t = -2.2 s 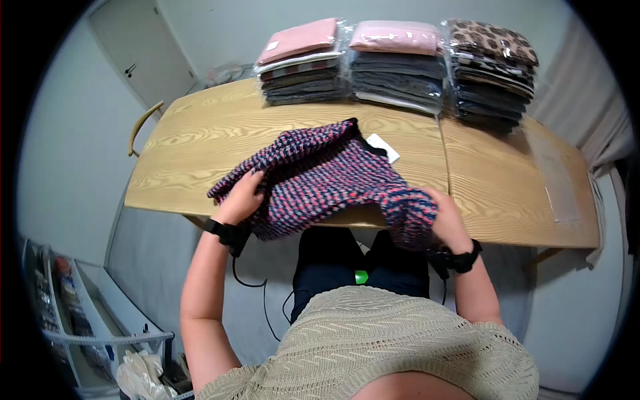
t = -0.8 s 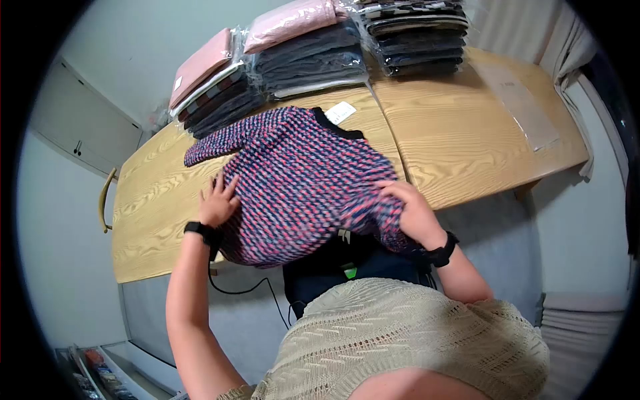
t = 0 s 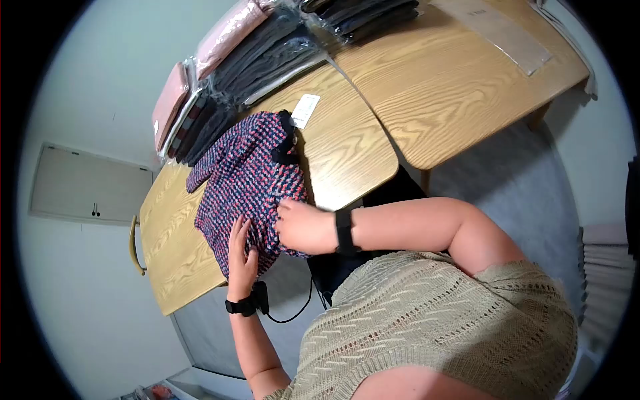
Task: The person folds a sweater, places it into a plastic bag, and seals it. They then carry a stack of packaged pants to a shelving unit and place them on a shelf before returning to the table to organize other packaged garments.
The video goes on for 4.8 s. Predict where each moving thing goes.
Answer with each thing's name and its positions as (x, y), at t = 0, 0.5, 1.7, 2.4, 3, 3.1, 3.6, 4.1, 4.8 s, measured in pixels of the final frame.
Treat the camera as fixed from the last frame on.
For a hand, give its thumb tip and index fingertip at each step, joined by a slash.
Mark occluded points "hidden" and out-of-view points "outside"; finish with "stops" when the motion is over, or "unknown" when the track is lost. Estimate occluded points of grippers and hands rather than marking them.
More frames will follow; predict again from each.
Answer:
pink and navy knit sweater: (250, 190) (263, 198) (247, 189) (244, 188) (249, 185) (248, 182) (253, 173) (245, 181) (232, 193)
left hand: (251, 249)/(250, 220) (260, 269)/(239, 254) (218, 243)/(214, 246) (218, 242)/(212, 243) (218, 242)/(211, 244) (209, 238)/(199, 236) (214, 142)/(224, 126) (190, 143)/(188, 138) (195, 256)/(195, 251)
right hand: (298, 238)/(298, 234) (362, 196)/(350, 194) (308, 166)/(327, 157) (229, 120)/(231, 110) (299, 147)/(302, 128) (299, 146)/(301, 128) (308, 152)/(309, 133) (305, 150)/(305, 134) (316, 148)/(305, 140)

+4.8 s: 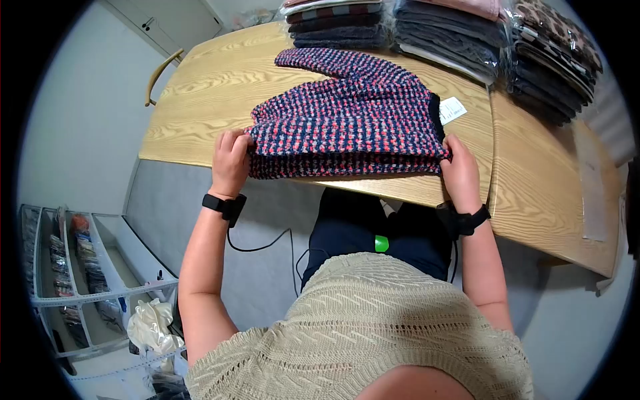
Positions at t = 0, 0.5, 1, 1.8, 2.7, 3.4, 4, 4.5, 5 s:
pink and navy knit sweater: (345, 120) (345, 121) (345, 122) (333, 113) (341, 123) (342, 124) (365, 127) (353, 134) (349, 139)
left hand: (244, 142)/(249, 138) (272, 176)/(276, 149) (283, 179)/(299, 150) (261, 141)/(260, 112) (264, 114)/(268, 105) (264, 95)/(291, 79) (311, 101)/(319, 90) (270, 121)/(269, 110) (272, 120)/(264, 114)
right hand: (446, 158)/(447, 145) (436, 155)/(438, 124) (413, 166)/(385, 149) (403, 107)/(393, 85) (396, 73)/(398, 62) (370, 83)/(357, 61) (438, 100)/(413, 81) (422, 96)/(423, 99) (407, 93)/(418, 99)

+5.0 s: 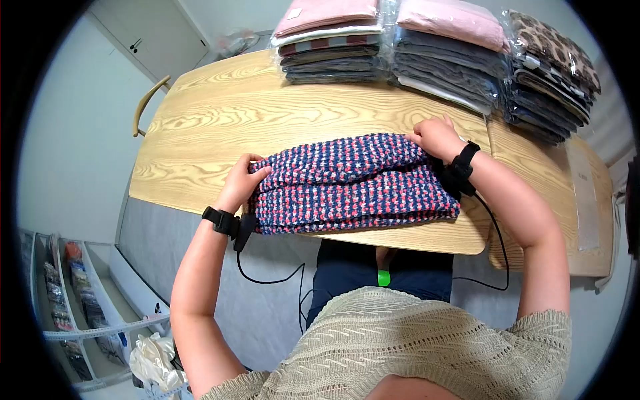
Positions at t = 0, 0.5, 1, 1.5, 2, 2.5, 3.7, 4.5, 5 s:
pink and navy knit sweater: (350, 185) (344, 184) (335, 186) (333, 195) (406, 175) (396, 176) (418, 177) (414, 177) (416, 184)
left hand: (269, 167)/(259, 159) (252, 157)/(235, 151) (259, 175)/(271, 176) (241, 168)/(252, 157) (410, 115)/(405, 122) (398, 195)/(398, 155) (421, 198)/(427, 157) (427, 203)/(435, 169) (423, 211)/(433, 171)
right hand: (408, 133)/(419, 138) (330, 185)/(331, 158) (337, 189)/(333, 163) (343, 204)/(339, 179) (379, 223)/(360, 208) (382, 217)/(361, 198) (463, 163)/(475, 156) (433, 171)/(432, 149) (575, 178)/(572, 180)

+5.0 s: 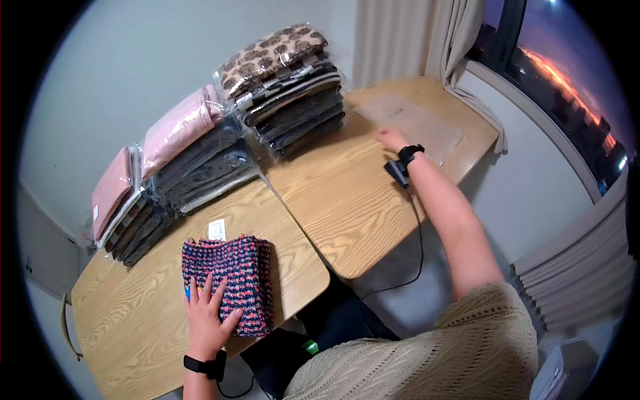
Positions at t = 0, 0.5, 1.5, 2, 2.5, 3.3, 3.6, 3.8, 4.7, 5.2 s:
clear plastic bag with lettering: (412, 125) (416, 126) (103, 335) (148, 327) (148, 329) (148, 329) (148, 329) (145, 328) (128, 338) (145, 338)
left hand: (240, 312)/(224, 280) (241, 311)/(224, 280) (239, 315)/(227, 299) (231, 321)/(208, 301) (234, 318)/(215, 293) (243, 316)/(219, 289) (216, 318)/(195, 293) (170, 328)/(155, 320) (115, 342)/(110, 340) (173, 332)/(171, 334)
right hand: (376, 132)/(376, 136) (421, 149)/(422, 150) (111, 355)/(111, 356) (160, 347)/(163, 338) (112, 330)/(104, 308) (228, 279)/(223, 279) (236, 272)/(231, 272) (240, 264)/(233, 265) (234, 263)/(235, 271) (223, 257)/(228, 264)

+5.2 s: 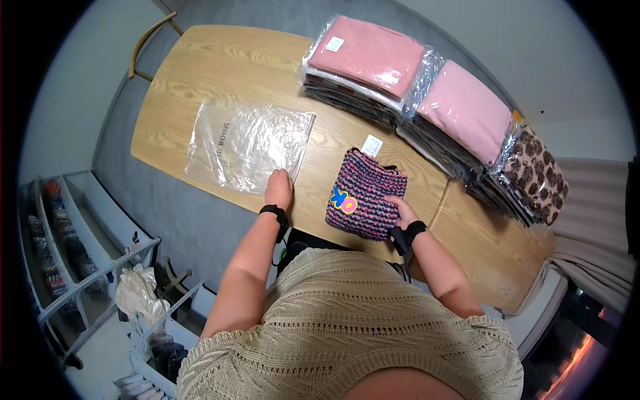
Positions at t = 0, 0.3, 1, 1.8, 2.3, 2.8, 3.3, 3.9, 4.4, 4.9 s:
pink and navy knit sweater: (366, 196) (367, 199) (341, 208) (317, 211) (323, 196) (322, 193) (319, 176) (306, 172) (300, 158) (301, 176)
clear plastic bag with lettering: (250, 145) (259, 156) (255, 169) (244, 168) (240, 166) (238, 166) (236, 166) (231, 159) (247, 107) (251, 113)
left hand: (289, 175)/(285, 174) (286, 200)/(292, 186) (292, 211)/(294, 196) (292, 206)/(279, 174) (281, 203)/(279, 177) (277, 203)/(277, 176) (279, 206)/(280, 178) (268, 200)/(257, 185) (259, 181)/(253, 180) (280, 180)/(274, 172)
right hand: (384, 195)/(378, 194) (387, 198)/(380, 197) (362, 209)/(353, 188) (331, 211)/(318, 189) (336, 180)/(333, 177) (334, 178)/(332, 174) (331, 164)/(326, 161) (321, 161)/(310, 164) (316, 156)/(305, 157) (324, 184)/(325, 178)

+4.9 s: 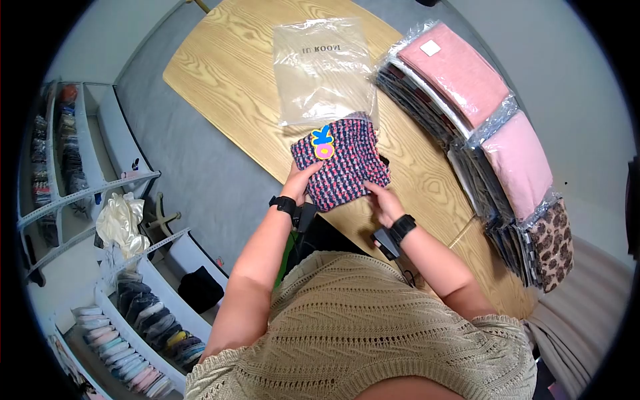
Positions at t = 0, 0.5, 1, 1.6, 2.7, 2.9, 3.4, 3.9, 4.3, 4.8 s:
pink and navy knit sweater: (340, 162) (338, 169) (342, 169) (339, 162) (337, 150) (338, 150) (334, 146) stops
clear plastic bag with lettering: (324, 73) (324, 73) (324, 73) (319, 74) (302, 70) (298, 73) (285, 71) (290, 69) (292, 66) (282, 70)
left hand: (321, 160)/(314, 148) (322, 172)/(310, 154) (327, 161)/(312, 143) (316, 141)/(296, 129) (311, 142)/(288, 125) (313, 147)/(289, 127) (304, 148)/(289, 131) (294, 126)/(299, 121) (297, 120)/(296, 119) (306, 144)/(306, 138)
right hand: (364, 180)/(366, 173) (335, 174)/(337, 147) (340, 172)/(347, 145) (337, 160)/(341, 133) (335, 177)/(319, 153) (334, 176)/(318, 152) (333, 171)/(315, 153) (319, 182)/(312, 149) (316, 150)/(314, 129) (316, 141)/(318, 120)

